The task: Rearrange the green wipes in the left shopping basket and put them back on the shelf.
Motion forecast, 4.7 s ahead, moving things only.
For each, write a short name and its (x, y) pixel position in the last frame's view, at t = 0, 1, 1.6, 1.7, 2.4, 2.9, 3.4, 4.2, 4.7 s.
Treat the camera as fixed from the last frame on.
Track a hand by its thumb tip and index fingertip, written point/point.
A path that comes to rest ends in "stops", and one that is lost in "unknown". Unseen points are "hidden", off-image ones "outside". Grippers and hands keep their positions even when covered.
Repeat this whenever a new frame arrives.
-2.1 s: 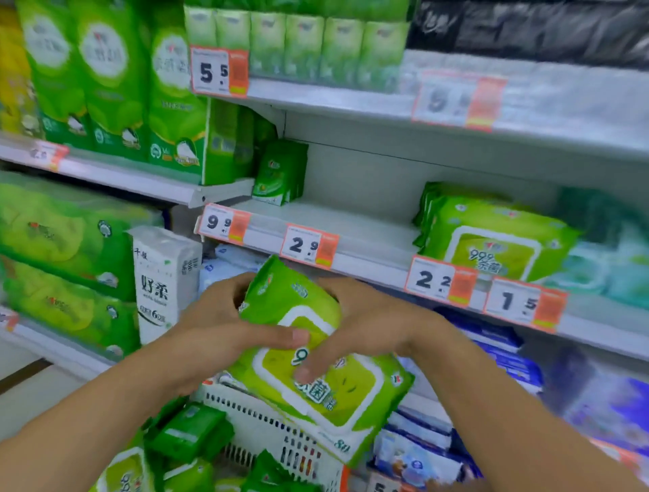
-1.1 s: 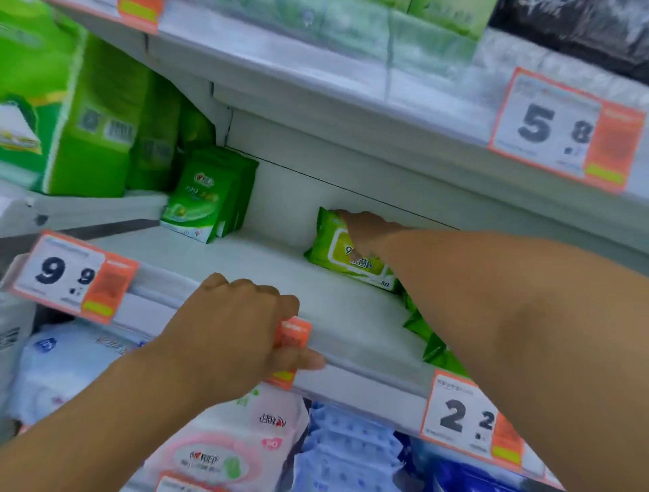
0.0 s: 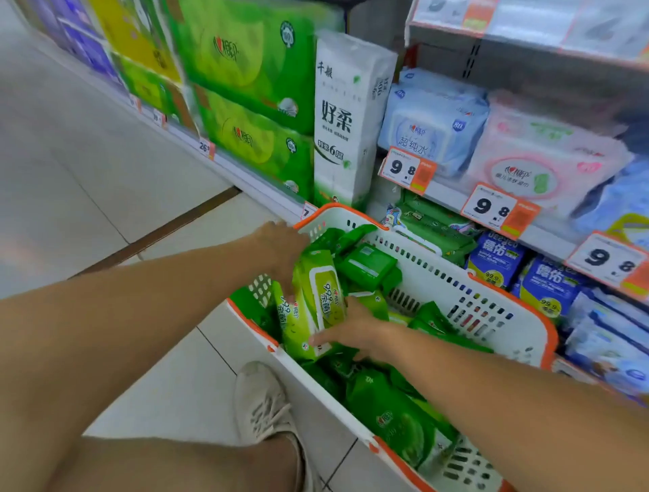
large light-green wipes pack: (311, 302) (555, 31) outside outside outside hidden hidden hidden hidden
small dark-green wipes packet: (393, 420) (393, 420) (393, 420) (393, 420) (393, 420) (393, 420) (386, 413) (375, 302) (339, 281)
small dark-green wipes packet: (436, 325) (436, 325) (436, 325) (436, 325) (436, 325) (436, 325) (436, 325) (436, 325) (414, 331)
left hand: (297, 304)/(306, 242) (538, 52)/(512, 6) outside outside (614, 43)/outside (308, 365)/(309, 332) (330, 367)/(315, 360) (400, 314)/(389, 303) (352, 281)/(345, 271)
right hand: (303, 347)/(329, 309) (591, 44)/outside outside outside outside (411, 376)/(415, 351) (386, 428)/(390, 371) (413, 262)/(400, 284) (406, 325)/(427, 291)

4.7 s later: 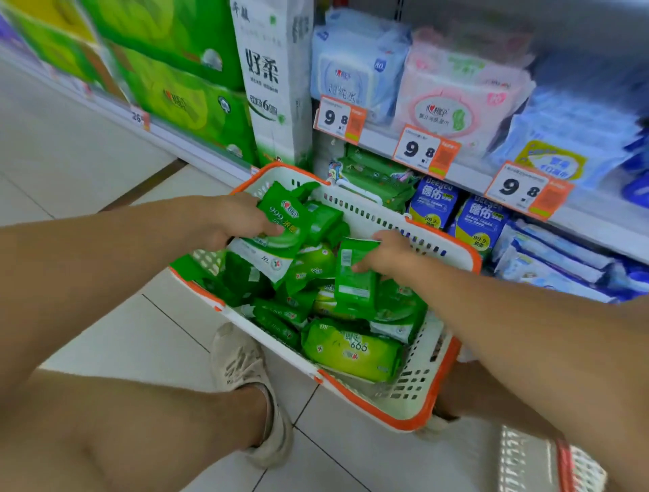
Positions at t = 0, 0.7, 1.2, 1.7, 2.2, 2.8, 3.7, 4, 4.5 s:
small dark-green wipes packet: (272, 233) outside hidden hidden hidden hidden hidden hidden hidden
small dark-green wipes packet: (357, 276) outside outside outside outside hidden hidden hidden outside
small dark-green wipes packet: hidden hidden hidden hidden hidden (371, 287) (334, 261) (306, 247) (285, 37)
small dark-green wipes packet: hidden hidden hidden hidden hidden (404, 322) (369, 292) (356, 290) (334, 66)
left hand: (286, 232)/(280, 225) outside outside outside outside (272, 321)/(266, 288) (343, 272)/(332, 261) (311, 256)/(299, 246) (352, 15)/(334, 55)
right hand: (349, 272)/(370, 239) (422, 33)/outside outside outside outside (384, 321)/(393, 296) (356, 249)/(374, 270) (336, 284)/(350, 289) (324, 25)/(338, 50)

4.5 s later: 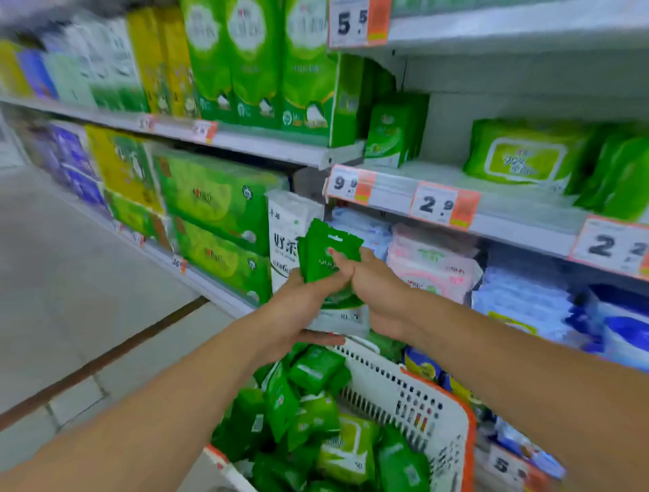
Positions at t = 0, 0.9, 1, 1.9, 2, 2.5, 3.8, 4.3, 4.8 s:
small dark-green wipes packet: (336, 276) (394, 134) (388, 138) (378, 140) stops
small dark-green wipes packet: (204, 412) (204, 412) (204, 412) (204, 412) (204, 412) (197, 417) (326, 314) (323, 264) hidden
small dark-green wipes packet: (317, 368) (317, 368) (317, 368) (317, 368) (317, 368) (315, 362) (349, 276) (394, 230) (388, 213)
left hand: (346, 260)/(336, 266) (371, 194)/(363, 164) (370, 198)/(360, 157) (332, 275)/(325, 263) (277, 363)/(272, 323) (205, 438)/(200, 427) (330, 218)/(324, 250) (302, 232)/(321, 233) (389, 187)/(377, 186)
right hand: (330, 252)/(339, 260) (383, 145)/(390, 145) (374, 158)/(385, 156) (330, 211)/(334, 219) (296, 336)/(296, 323) (278, 370)/(326, 370) (323, 290)/(326, 282) (391, 190)/(382, 199) (408, 164)/(387, 194)

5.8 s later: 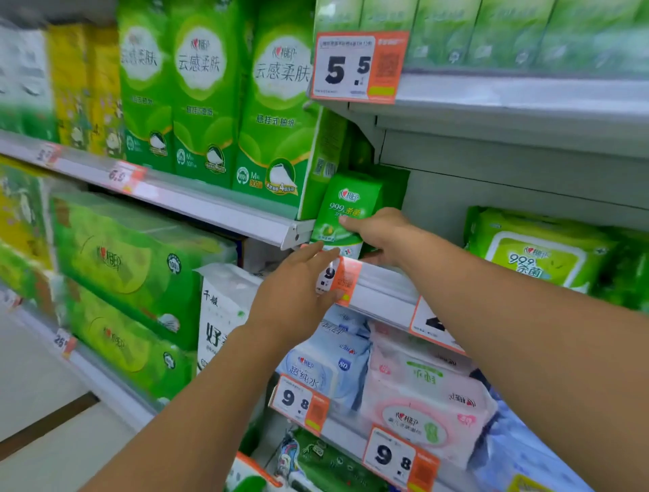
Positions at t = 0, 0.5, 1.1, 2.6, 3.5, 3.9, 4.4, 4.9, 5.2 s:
small dark-green wipes packet: (345, 215) hidden hidden (413, 222) hidden hidden hidden hidden hidden
small dark-green wipes packet: outside outside outside (466, 490) (362, 205) (347, 210) (340, 212) stops
left hand: (343, 287)/(340, 241) outside outside outside/(476, 440) (323, 292)/(310, 245) (338, 279)/(321, 228) (337, 321)/(331, 305) outside outside
right hand: (335, 217)/(355, 231) outside outside (445, 325)/(448, 357) (345, 207)/(381, 195) (333, 204)/(335, 219) (344, 297)/(342, 294) outside outside

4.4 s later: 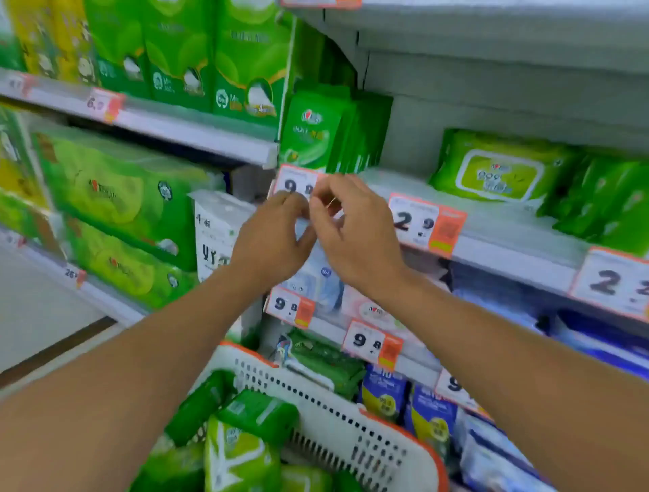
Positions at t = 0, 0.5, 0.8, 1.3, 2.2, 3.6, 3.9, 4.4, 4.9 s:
large light-green wipes pack: hidden outside outside (428, 364) (492, 186) hidden (504, 179) stops
large light-green wipes pack: (304, 480) (304, 480) (304, 480) (304, 480) hidden outside (344, 473) (416, 270) (482, 267)
large light-green wipes pack: (241, 459) (241, 459) (241, 459) (241, 459) (241, 459) (241, 459) outside outside outside
left hand: (313, 225)/(309, 214) outside outside (414, 355)/(357, 299) (464, 225)/(435, 203) outside outside (389, 295)/(349, 249) (454, 287)/(393, 224)
right hand: (316, 197)/(314, 195) outside outside (483, 391)/(431, 357) (461, 196)/(467, 130) outside/(297, 481) (377, 454)/(344, 417) (460, 365)/(531, 193) (534, 292)/(591, 170)

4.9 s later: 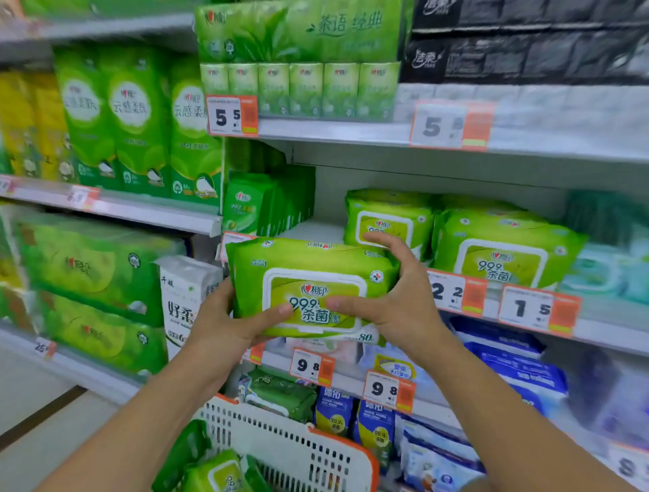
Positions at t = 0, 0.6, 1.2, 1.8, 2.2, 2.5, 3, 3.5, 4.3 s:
large light-green wipes pack: (312, 290) (382, 232) (383, 234) hidden hidden hidden (392, 236) stops
large light-green wipes pack: (215, 475) hidden hidden outside outside outside (254, 355) (325, 306) (541, 185)
left hand: (296, 302)/(274, 271) (359, 237)/(353, 226) (337, 250)/(339, 239) (183, 487)/(182, 470) outside (154, 469)/(145, 470) (221, 336)/(240, 341) (296, 294)/(291, 287) (498, 166)/(470, 178)
right hand: (326, 299)/(362, 233) (379, 244)/(369, 209) (396, 237)/(368, 208) outside/(254, 489) outside outside (288, 403)/(288, 305) (348, 324)/(350, 284) (539, 167)/(535, 184)

